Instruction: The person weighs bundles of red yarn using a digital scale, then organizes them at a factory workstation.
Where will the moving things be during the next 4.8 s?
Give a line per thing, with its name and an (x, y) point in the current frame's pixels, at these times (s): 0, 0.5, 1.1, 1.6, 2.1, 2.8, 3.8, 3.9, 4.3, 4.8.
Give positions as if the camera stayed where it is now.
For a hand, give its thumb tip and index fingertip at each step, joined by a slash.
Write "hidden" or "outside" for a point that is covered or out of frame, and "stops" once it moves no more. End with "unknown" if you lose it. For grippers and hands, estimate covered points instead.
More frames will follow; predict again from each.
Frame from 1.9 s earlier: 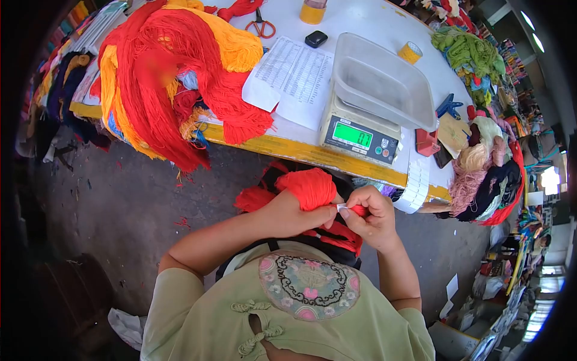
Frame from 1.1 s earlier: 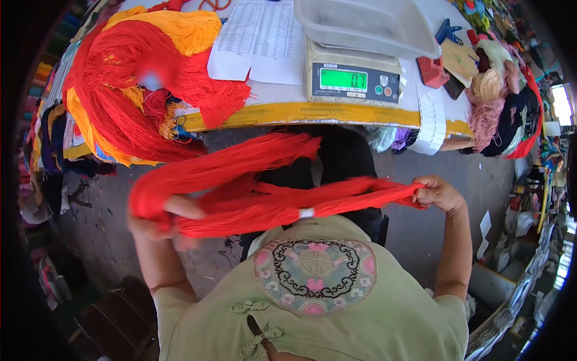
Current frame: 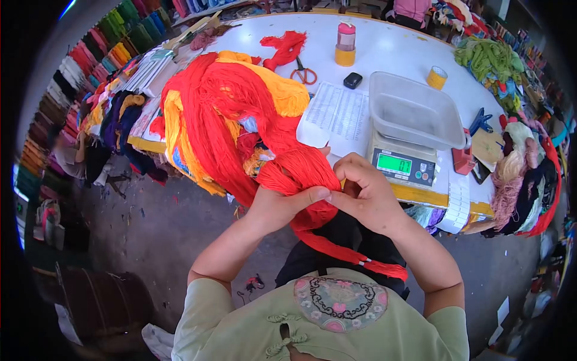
red yarn hank: (298, 173) (309, 181) (186, 180) (174, 192) (254, 182) (266, 162) (282, 184) (294, 191) (273, 196) (377, 218)
red yarn bundle: hidden (352, 174) (370, 238) (415, 247) (467, 124) (404, 112) (404, 112) (405, 112) (512, 182) (407, 244)
left hand: (326, 194)/(322, 156) (317, 197)/(331, 189) (151, 158)/(153, 160) (144, 174)/(147, 174) (294, 145)/(298, 155) (286, 145)/(292, 153) (296, 186)/(317, 165) (307, 193)/(330, 175) (255, 179)/(277, 156) (406, 238)/(415, 220)
right hand: (331, 192)/(337, 184) (363, 183)/(361, 192) (462, 247)/(459, 252) (470, 251)/(472, 251) unknown

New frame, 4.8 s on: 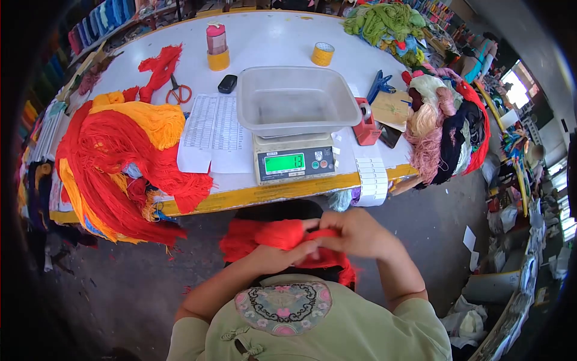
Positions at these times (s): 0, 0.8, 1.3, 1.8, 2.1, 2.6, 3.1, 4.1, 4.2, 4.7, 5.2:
red yarn hank: (275, 235) (255, 225) (247, 236) (233, 248) (235, 238) (231, 240) (187, 245) (167, 237) (175, 235) (186, 249) (132, 229)
red yarn bundle: (320, 248) (307, 240) (302, 244) (288, 242) (302, 234) (309, 224) (284, 264) (275, 259) stops
red yarn bundle: hidden hidden hidden hidden hidden hidden hidden (205, 211) (211, 209) (239, 226) (317, 230)
small white label: hidden (330, 205) (278, 237) (270, 230) (279, 249) (276, 232) (239, 267) (258, 281) (258, 281) hidden hidden
left hand: (314, 246)/(320, 221) (286, 230)/(285, 200) (278, 242)/(281, 229) (269, 242)/(273, 220) (272, 242)/(269, 243) (269, 239)/(269, 237) (211, 264)/(221, 253) (170, 276)/(192, 207) (197, 263)/(202, 213) (142, 236)/(158, 230) (71, 215)/(75, 209)
right hand: (325, 231)/(329, 224) (340, 201)/(336, 191) (281, 229)/(273, 223) (278, 236)/(273, 218) (279, 241)/(275, 232) (276, 238)/(275, 217) (342, 249)/(343, 249) (211, 239)/(210, 230) (210, 237)/(209, 225) (265, 235)/(266, 241) (392, 215)/(392, 222)

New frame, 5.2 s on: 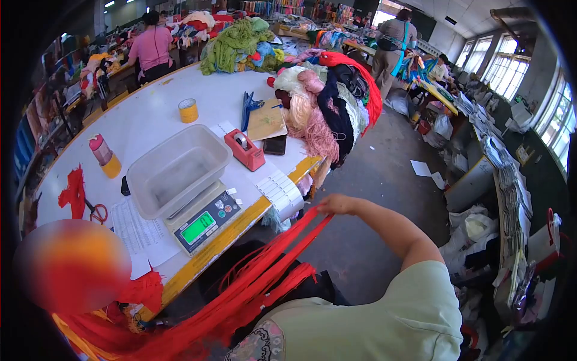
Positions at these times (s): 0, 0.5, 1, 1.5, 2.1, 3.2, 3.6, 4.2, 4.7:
red yarn hank: (135, 347) outside (129, 317) (139, 299) (167, 314) (170, 319) (221, 351) outside (177, 334)
red yarn bundle: (266, 262) (292, 254) (181, 175) (149, 167) (160, 189) stops
right hand: (317, 209)/(322, 213) (337, 212)/(343, 214) outside (134, 63)/(135, 72) (205, 288)/(196, 281) (197, 313)/(206, 316) (92, 83)/(100, 100) (194, 208)/(186, 201) (197, 215)/(184, 206)

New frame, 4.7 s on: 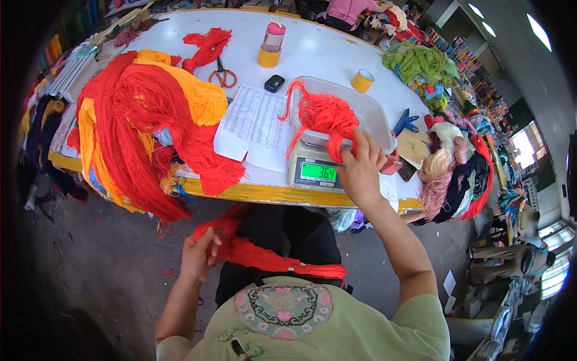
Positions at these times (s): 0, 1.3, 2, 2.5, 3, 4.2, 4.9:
red yarn hank: (215, 231) (277, 222) (267, 222) (263, 236) (259, 234) (168, 215) (228, 201)
red yarn bundle: (326, 116) (296, 230) (305, 241) (317, 238) (316, 235) (267, 261) (267, 261)
small white label: hidden (355, 194) (298, 223) (301, 239) (306, 233) (290, 268) (290, 268)
left hand: (207, 228)/(214, 242) (301, 229)/(300, 209) (299, 232)/(298, 196) (297, 248)/(298, 241) (300, 243)/(297, 241) (156, 216)/(183, 188) (242, 221)/(246, 202)
right hand: (345, 167)/(346, 152) (363, 198)/(364, 198) (309, 224)/(300, 210) (304, 241)/(305, 227) (303, 240)/(309, 225) (327, 261)/(317, 249) (256, 214)/(256, 207)

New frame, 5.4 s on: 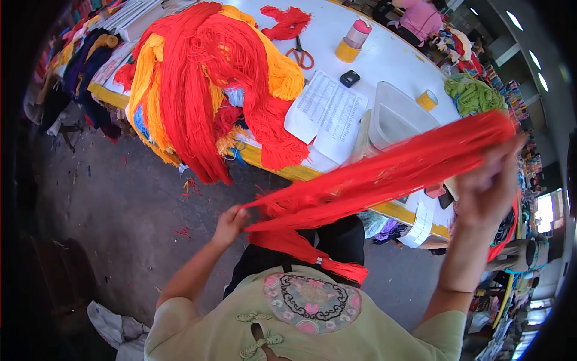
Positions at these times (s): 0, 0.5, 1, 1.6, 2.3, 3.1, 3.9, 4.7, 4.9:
red yarn hank: (261, 206) (231, 242) (203, 268) (251, 212) (283, 217) (276, 219) (356, 233) (362, 225) (351, 222)
red yarn bundle: (397, 170) (454, 98) (491, 107) (426, 141) (426, 141) (423, 141) (393, 255) (393, 251) (381, 249)
small white label: hidden hidden hidden hidden hidden hidden hidden (371, 225) (359, 220)
left hand: (245, 215)/(245, 219) (204, 256)/(203, 253) (194, 261)/(190, 261) (237, 209)/(240, 217) (288, 218)/(291, 225) (282, 221)/(286, 228) (378, 253)/(390, 234) (386, 236)/(394, 209) (375, 233)/(384, 202)

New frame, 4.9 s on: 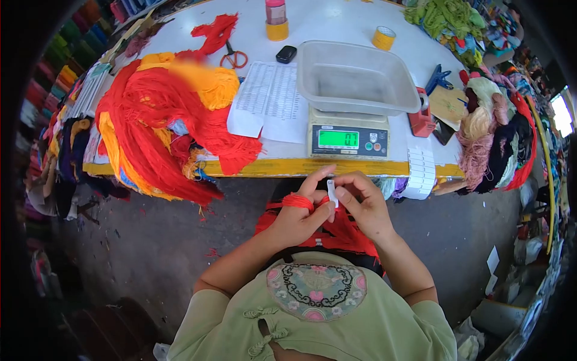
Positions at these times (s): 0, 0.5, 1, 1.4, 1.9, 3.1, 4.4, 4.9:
red yarn hank: (298, 202) (279, 208) (269, 208) (235, 203) (204, 190) (261, 135) (234, 176) (297, 20)
red yarn bundle: (338, 224) (332, 211) (324, 208) (313, 223) (287, 233) stops
small white label: (332, 192) (329, 208) (331, 202) (293, 219) (313, 232) stops
left hand: (331, 206)/(331, 169) (316, 212)/(316, 206) (308, 210)/(314, 209) (269, 213)/(276, 213) (215, 190)/(216, 190) (261, 149)/(261, 145) (251, 179)/(261, 148) (274, 204)/(274, 203)
right hand: (339, 192)/(336, 184) (326, 207)/(324, 195) (318, 211)/(321, 189) (362, 237)/(361, 232) (375, 242)/(376, 232) (220, 232)/(220, 215) (253, 195)/(251, 189) unknown

